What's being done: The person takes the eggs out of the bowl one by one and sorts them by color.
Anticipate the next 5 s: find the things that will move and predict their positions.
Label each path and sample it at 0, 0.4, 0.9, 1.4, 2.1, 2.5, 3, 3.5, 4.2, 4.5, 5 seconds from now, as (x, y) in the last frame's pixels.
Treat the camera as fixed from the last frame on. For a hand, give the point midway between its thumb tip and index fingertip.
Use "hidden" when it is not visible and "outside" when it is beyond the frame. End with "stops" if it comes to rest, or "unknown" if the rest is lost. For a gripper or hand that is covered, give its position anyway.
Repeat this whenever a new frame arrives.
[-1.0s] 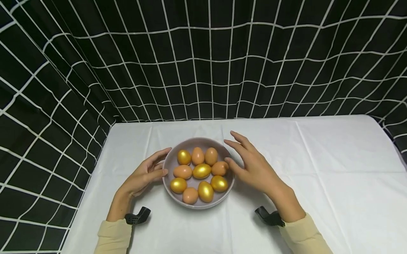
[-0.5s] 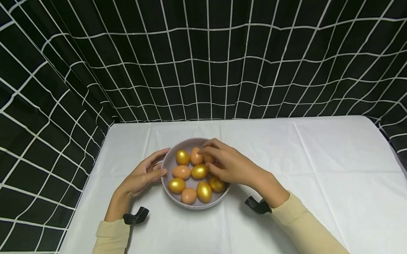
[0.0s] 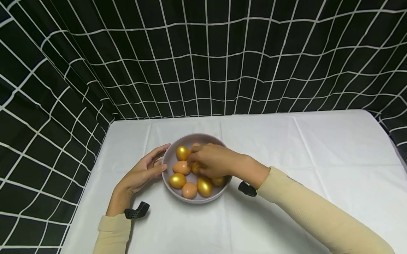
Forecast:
golden egg: (196, 169) (197, 170) (199, 171) (206, 151) (232, 142) (237, 145) stops
right hand: (202, 164) (203, 170) (207, 169) (212, 151) (237, 140) (240, 143) (240, 143) (241, 144) (237, 139) (227, 138) (203, 145)

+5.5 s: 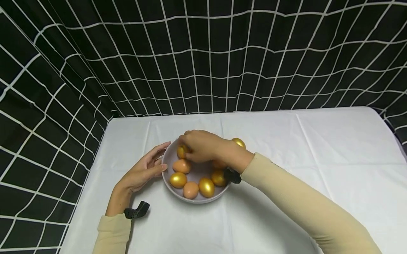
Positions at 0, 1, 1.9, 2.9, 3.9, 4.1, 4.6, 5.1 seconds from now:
golden egg: (182, 151) (179, 159) (188, 145) (228, 134) (251, 138) (252, 140) stops
right hand: (194, 149) (191, 160) (196, 147) (233, 133) (255, 136) (254, 138) stops

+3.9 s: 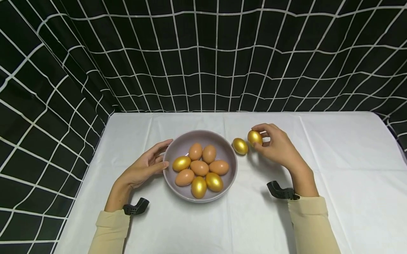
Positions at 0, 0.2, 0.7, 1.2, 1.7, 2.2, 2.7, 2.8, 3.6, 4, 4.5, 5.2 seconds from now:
golden egg: (181, 164) (181, 164) (181, 164) (181, 164) (181, 164) (181, 164) (181, 164) (181, 164) (176, 167) (177, 166) (184, 157) (216, 142)
right hand: (258, 137) (257, 139) (257, 142) (256, 142) (256, 140) (253, 135) (218, 144) (211, 146) (194, 169) (190, 163) (195, 156) (223, 145)

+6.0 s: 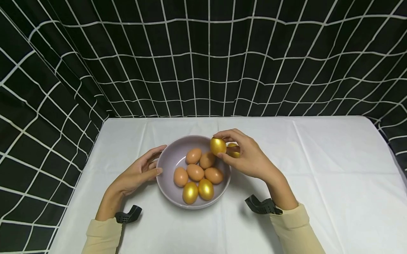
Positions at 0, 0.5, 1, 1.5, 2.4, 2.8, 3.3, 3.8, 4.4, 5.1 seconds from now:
golden egg: (218, 146) (220, 144) (227, 139) (235, 134) (241, 130) (246, 127) (253, 130) (261, 132) (268, 138) (265, 142)
right hand: (224, 145) (225, 144) (232, 140) (239, 134) (247, 128) (251, 129) (257, 129) (264, 132) (270, 136) (268, 140)

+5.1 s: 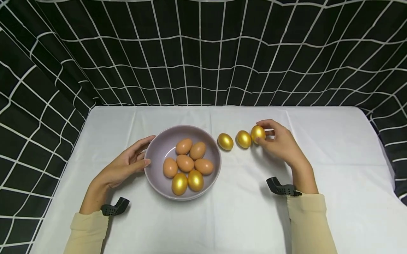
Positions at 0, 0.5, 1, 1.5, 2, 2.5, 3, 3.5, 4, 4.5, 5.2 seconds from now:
right hand: (261, 132) (260, 134) (256, 135) (257, 136) (259, 130) (246, 128) (218, 142) (198, 164) (202, 175) (200, 179) (201, 173)

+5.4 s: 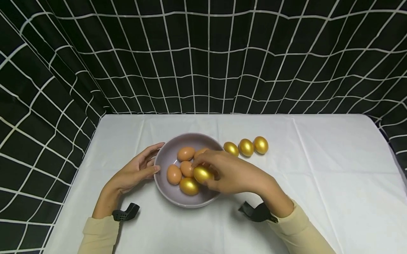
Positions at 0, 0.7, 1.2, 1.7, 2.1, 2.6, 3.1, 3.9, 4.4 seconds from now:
golden egg: (203, 175) (210, 166) (211, 161) (226, 151) (248, 140) (261, 136) (269, 138) (274, 143) (273, 146)
right hand: (209, 172) (217, 162) (218, 159) (232, 149) (252, 140) (264, 134) (271, 135) (274, 139) (272, 142)

